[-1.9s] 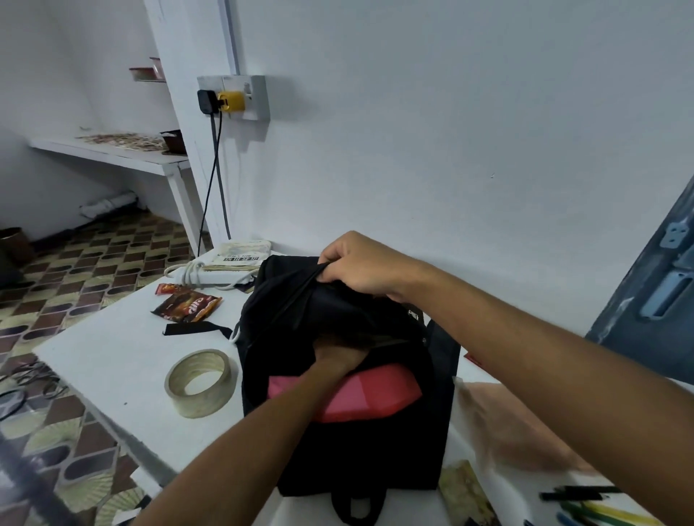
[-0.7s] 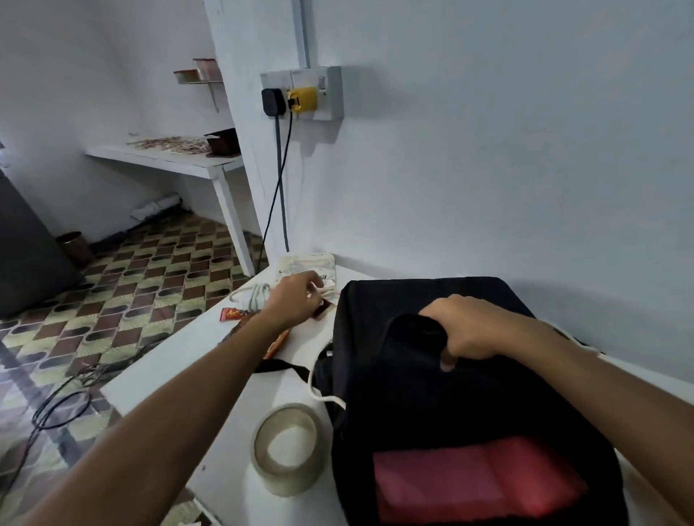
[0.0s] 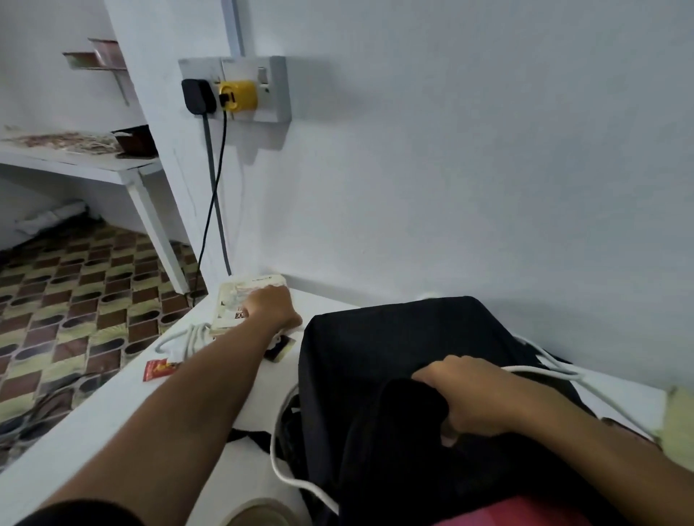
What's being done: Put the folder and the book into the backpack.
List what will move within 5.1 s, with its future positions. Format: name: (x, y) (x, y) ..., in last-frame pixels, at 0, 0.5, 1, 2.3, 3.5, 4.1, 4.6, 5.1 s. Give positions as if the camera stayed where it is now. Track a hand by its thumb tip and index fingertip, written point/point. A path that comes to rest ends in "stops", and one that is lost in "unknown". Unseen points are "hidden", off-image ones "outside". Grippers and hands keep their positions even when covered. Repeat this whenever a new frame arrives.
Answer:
black backpack: (428, 423) (454, 444) (492, 512) outside outside outside outside outside
worn white book: (250, 299) (271, 275) (380, 326) outside (515, 443) hidden hidden hidden
red folder: (504, 516) (504, 516) (504, 516) (504, 516) (504, 516) (504, 516) outside hidden
left hand: (287, 319)/(279, 305) (264, 269)/(272, 260) (264, 233)/(303, 197) outside (493, 425)/(439, 399) unknown
right hand: (446, 443)/(423, 406) (451, 437)/(439, 403) (474, 381)/(499, 370) (546, 395)/(550, 383) (606, 470)/(603, 445) outside/(601, 517) (567, 486)/(572, 482) outside

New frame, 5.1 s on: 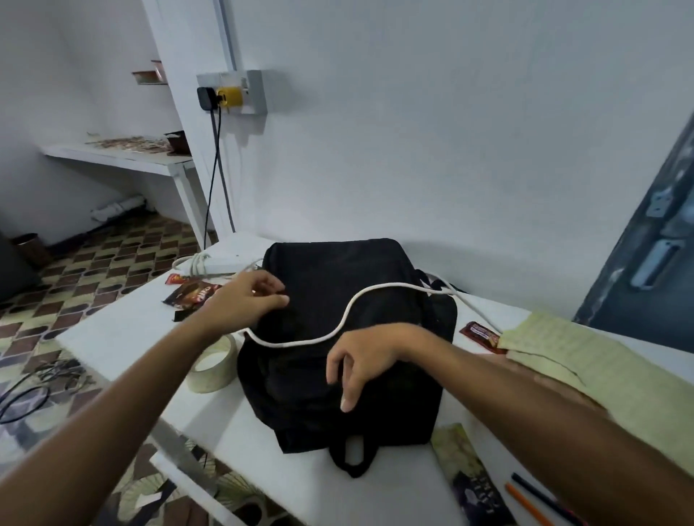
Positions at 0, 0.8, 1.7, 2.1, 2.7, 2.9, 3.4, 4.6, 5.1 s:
black backpack: (345, 342) (347, 345) (332, 318) (337, 299) (344, 266) (346, 303) (338, 334) (350, 314) (350, 314)
red folder: hidden hidden hidden hidden (285, 234) (326, 314) hidden hidden hidden
left hand: (293, 303)/(286, 295) (285, 312)/(267, 307) (261, 247)/(266, 239) unknown
right hand: (342, 409)/(332, 387) (410, 306)/(422, 315) (401, 274)/(400, 267) unknown

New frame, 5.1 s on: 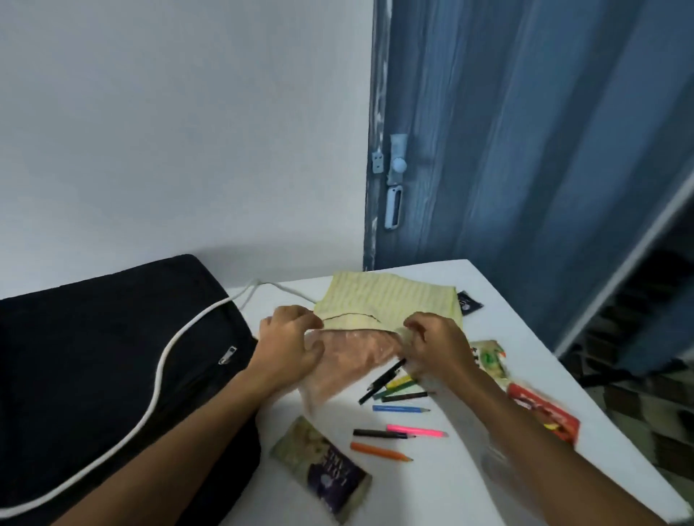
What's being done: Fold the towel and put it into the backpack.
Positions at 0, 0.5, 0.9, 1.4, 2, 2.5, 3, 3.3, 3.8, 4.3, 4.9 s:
yellow striped towel: (385, 304) (435, 276) (434, 256) (426, 218) (412, 239) (320, 219) (95, 326) hidden (147, 296) (145, 253) (164, 124)
left hand: (317, 339)/(320, 331) (361, 313)/(367, 303) (370, 256)/(369, 240) (382, 277)/(374, 245) (384, 228)/(385, 235) (281, 138)/(303, 169) (194, 215)/(216, 216) (142, 273)/(158, 184) (138, 234)/(123, 215) (131, 243)/(122, 220) outside
right hand: (415, 332)/(404, 329) (434, 320)/(423, 322) (406, 162)/(395, 156) (421, 64)/(423, 42) (465, 66)/(472, 43) (380, 188)/(338, 215) (305, 233)/(290, 209) (336, 248)/(303, 208) (334, 219)/(332, 194) (345, 198)/(344, 183) (381, 73)/(383, 44)

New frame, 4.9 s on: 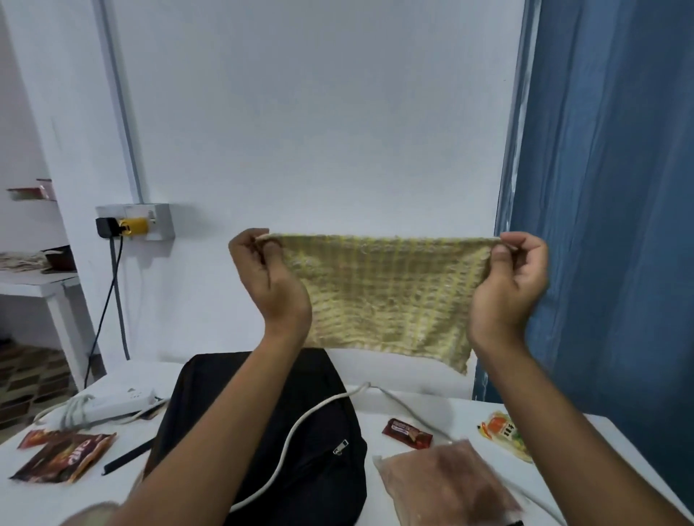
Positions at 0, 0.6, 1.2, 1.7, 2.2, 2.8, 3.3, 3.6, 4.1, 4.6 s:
yellow striped towel: (385, 295) (386, 316) (428, 325) (367, 321) (387, 372) (397, 312) (382, 346) (357, 348) (364, 350) (363, 327)
left hand: (269, 248)/(270, 233) (375, 206)/(394, 198) (398, 301)/(377, 239) (353, 242)/(364, 221) (368, 257)/(347, 230) (327, 374)/(335, 345) (366, 303)/(370, 297) (346, 304)/(349, 301) (336, 338)/(328, 305) (338, 299)/(341, 299)
right hand: (499, 250)/(503, 237) (392, 202)/(398, 186) (417, 203)/(421, 199) (421, 266)/(414, 247) (366, 252)/(366, 260) (401, 220)/(402, 228) (386, 246)/(408, 228) (386, 291)/(371, 313) (376, 335)/(380, 310) (395, 301)/(392, 302)

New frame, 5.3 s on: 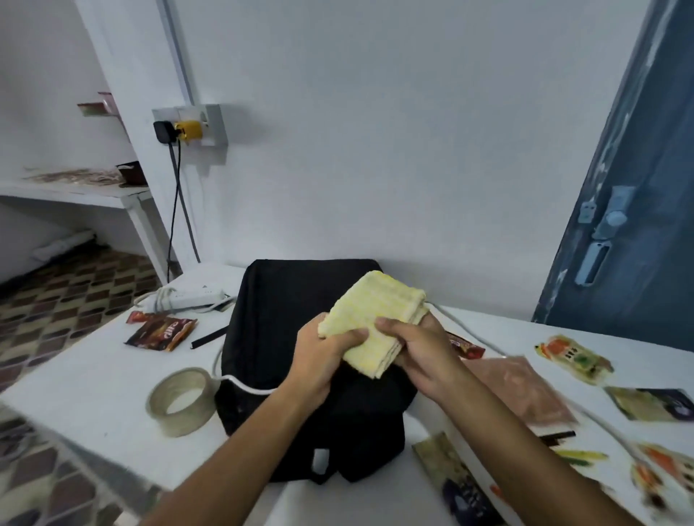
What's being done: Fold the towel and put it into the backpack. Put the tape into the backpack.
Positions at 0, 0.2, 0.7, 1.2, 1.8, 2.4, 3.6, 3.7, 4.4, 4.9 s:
black backpack: (312, 363) (312, 363) (304, 370) (285, 376) (268, 339) (254, 290) (252, 359) (259, 360) (248, 360) (248, 360)
yellow striped towel: (372, 321) (377, 333) (361, 330) (335, 382) (321, 325) hidden hidden hidden hidden hidden
roll of clear tape: (182, 401) (182, 401) (182, 401) (182, 401) (182, 401) (182, 401) (182, 401) (182, 401) (182, 401) (66, 392)
left hand: (369, 331)/(355, 324) (339, 382)/(328, 371) (308, 423)/(309, 421) (289, 287)/(282, 300) (287, 201)/(285, 217) (290, 185)/(289, 202) (297, 321)/(286, 333) (298, 340)/(292, 352) (232, 361)/(233, 358) (168, 333)/(173, 331)
right hand: (373, 321)/(377, 299) (380, 335)/(390, 309) (363, 331)/(374, 306) (333, 385)/(322, 351) (323, 326)/(347, 311) (317, 283)/(343, 293) (309, 306)/(303, 293) (302, 333)/(308, 321) (305, 372)/(308, 367) (174, 421)/(176, 411)

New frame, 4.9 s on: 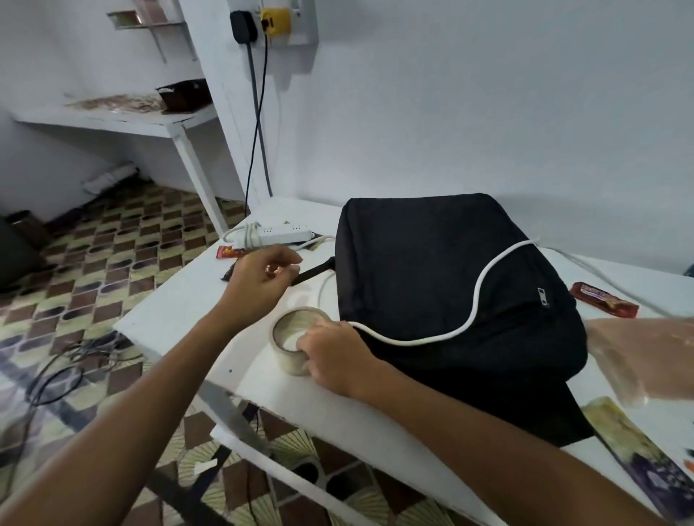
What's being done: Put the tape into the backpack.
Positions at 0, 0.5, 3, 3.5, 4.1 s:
black backpack: (461, 304) (461, 304) (449, 281) (430, 312) (418, 294)
roll of clear tape: (300, 339) (417, 199) hidden hidden hidden
left hand: (296, 263)/(299, 261) (424, 387)/(434, 349) (439, 150)/(427, 166) (443, 282)/(441, 287) (475, 346)/(480, 315)
right hand: (307, 355)/(304, 345) (419, 221)/(420, 219) (382, 245)/(387, 236) (486, 213)/(470, 203) (484, 345)/(491, 324)

